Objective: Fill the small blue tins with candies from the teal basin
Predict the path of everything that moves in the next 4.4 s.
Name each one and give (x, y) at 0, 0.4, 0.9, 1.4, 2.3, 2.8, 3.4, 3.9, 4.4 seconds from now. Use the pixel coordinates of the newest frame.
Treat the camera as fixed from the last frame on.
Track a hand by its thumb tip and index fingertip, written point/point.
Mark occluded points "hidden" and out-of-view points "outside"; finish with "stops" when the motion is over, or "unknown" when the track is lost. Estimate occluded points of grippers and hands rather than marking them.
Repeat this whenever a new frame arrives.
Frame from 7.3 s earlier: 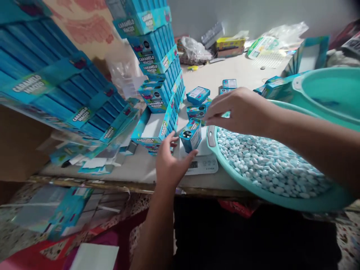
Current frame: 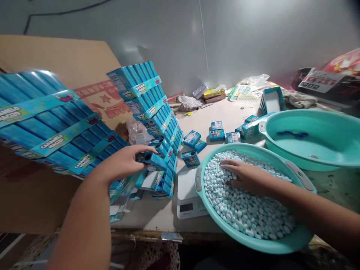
small blue candy tin: (191, 159) (191, 159) (191, 159) (191, 159) (187, 155) (183, 167) (186, 172) stops
right hand: (229, 183)/(220, 169) (229, 180)/(221, 169) (229, 180)/(221, 169) (230, 179)/(224, 170) (231, 192)/(224, 158) (234, 186)/(229, 158) (234, 184)/(227, 160) (238, 178)/(231, 164) (225, 191)/(216, 172)

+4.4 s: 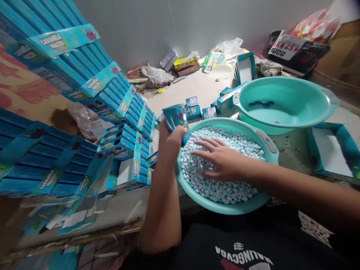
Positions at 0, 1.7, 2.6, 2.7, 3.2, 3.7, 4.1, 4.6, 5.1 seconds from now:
small blue candy tin: hidden (204, 125) (210, 138) (211, 134) (225, 124) (225, 121) (225, 124) (223, 125) (222, 125)
handful of pale blue candies: hidden hidden (231, 117) (232, 115) (239, 107) (241, 107) (239, 112) (237, 114) (229, 119)

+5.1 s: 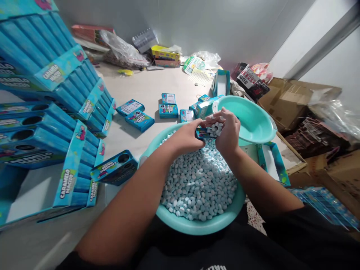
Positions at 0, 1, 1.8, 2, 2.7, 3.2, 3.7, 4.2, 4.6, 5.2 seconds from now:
small blue candy tin: (205, 133) (203, 132) (199, 134) (199, 134) (202, 134) (193, 124) (198, 129) (201, 133) (205, 139) (202, 138)
handful of pale blue candies: hidden hidden hidden hidden hidden hidden (199, 160) (220, 124) (220, 119) (220, 125)
left hand: (203, 143)/(209, 128) (201, 144)/(203, 129) (202, 144)/(200, 133) (203, 145)/(200, 133) (203, 145)/(199, 133) (196, 132)/(189, 121) (199, 136)/(195, 127) (199, 143)/(200, 132) (199, 147)/(204, 137) (199, 147)/(204, 137)
right hand: (224, 109)/(214, 117) (223, 111)/(208, 111) (211, 124)/(204, 128) (207, 129)/(205, 130) (226, 115)/(213, 130) (191, 176)/(192, 155) (192, 167)/(195, 163) (219, 108)/(217, 115) (224, 104)/(217, 108) (225, 109)/(215, 114)

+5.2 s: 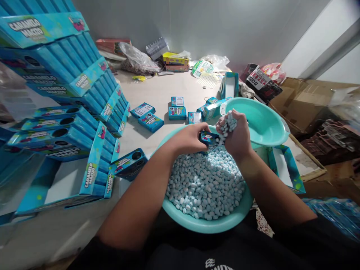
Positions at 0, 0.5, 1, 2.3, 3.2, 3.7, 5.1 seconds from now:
small blue candy tin: (129, 165) (129, 165) (129, 165) (129, 165) (129, 165) (138, 166) (137, 166)
small blue candy tin: (209, 139) (208, 138) (210, 139) (208, 139) (203, 136) (191, 136) (203, 139)
handful of pale blue candies: (227, 126) (224, 130) (216, 135) hidden hidden hidden hidden
left hand: (206, 148)/(211, 138) (206, 148)/(212, 137) (206, 148)/(211, 137) (209, 150)/(211, 136) (154, 143)/(149, 128) (150, 164)/(147, 147) (150, 150)/(152, 146)
right hand: (232, 110)/(222, 115) (229, 117)/(226, 120) (228, 116)/(226, 124) (209, 137)/(208, 128) (204, 137)/(204, 120) (179, 135)/(178, 125) (190, 126)/(194, 126)

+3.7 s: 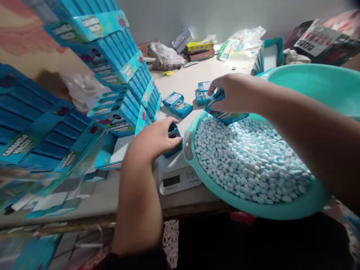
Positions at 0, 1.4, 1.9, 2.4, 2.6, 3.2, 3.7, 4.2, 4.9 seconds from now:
small blue candy tin: (173, 141) (173, 139) (173, 139) (173, 139) (173, 139) (169, 137) (170, 138) (182, 107) (196, 113)
small blue candy tin: (226, 110) (241, 114) (232, 115) (232, 113) (239, 115) stops
left hand: (184, 139)/(180, 124) (183, 129)/(183, 127) unknown
right hand: (213, 109)/(211, 98) (224, 99)/(229, 99) (226, 98)/(223, 93) (230, 97)/(224, 93) (228, 97)/(226, 98) (224, 97)/(229, 105) (225, 97)/(233, 105) (221, 98)/(228, 105) (224, 99)/(228, 106)

